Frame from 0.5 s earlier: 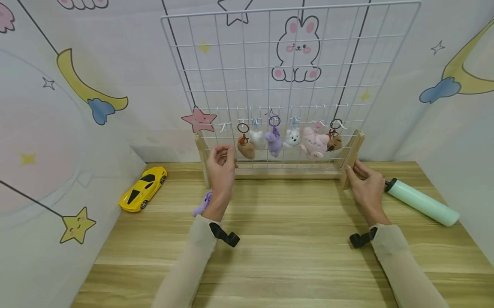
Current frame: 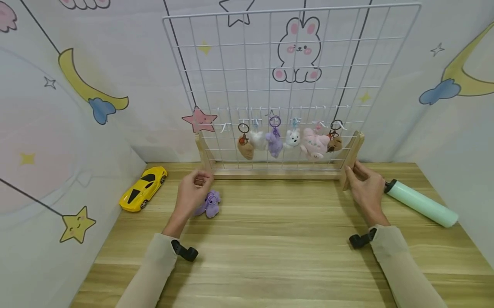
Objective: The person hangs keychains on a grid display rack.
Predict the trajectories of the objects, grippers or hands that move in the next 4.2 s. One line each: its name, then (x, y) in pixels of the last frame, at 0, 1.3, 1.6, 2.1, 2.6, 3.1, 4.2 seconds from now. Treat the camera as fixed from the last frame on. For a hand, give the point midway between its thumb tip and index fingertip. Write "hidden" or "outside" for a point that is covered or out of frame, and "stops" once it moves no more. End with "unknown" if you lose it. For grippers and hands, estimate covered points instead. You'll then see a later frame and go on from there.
purple plush keychain: (211, 204) (213, 202) (217, 195) (216, 180) (219, 167) (226, 165) (227, 150)
left hand: (209, 177) (209, 201) (210, 190) (208, 171) (208, 156) (219, 149) (217, 134)

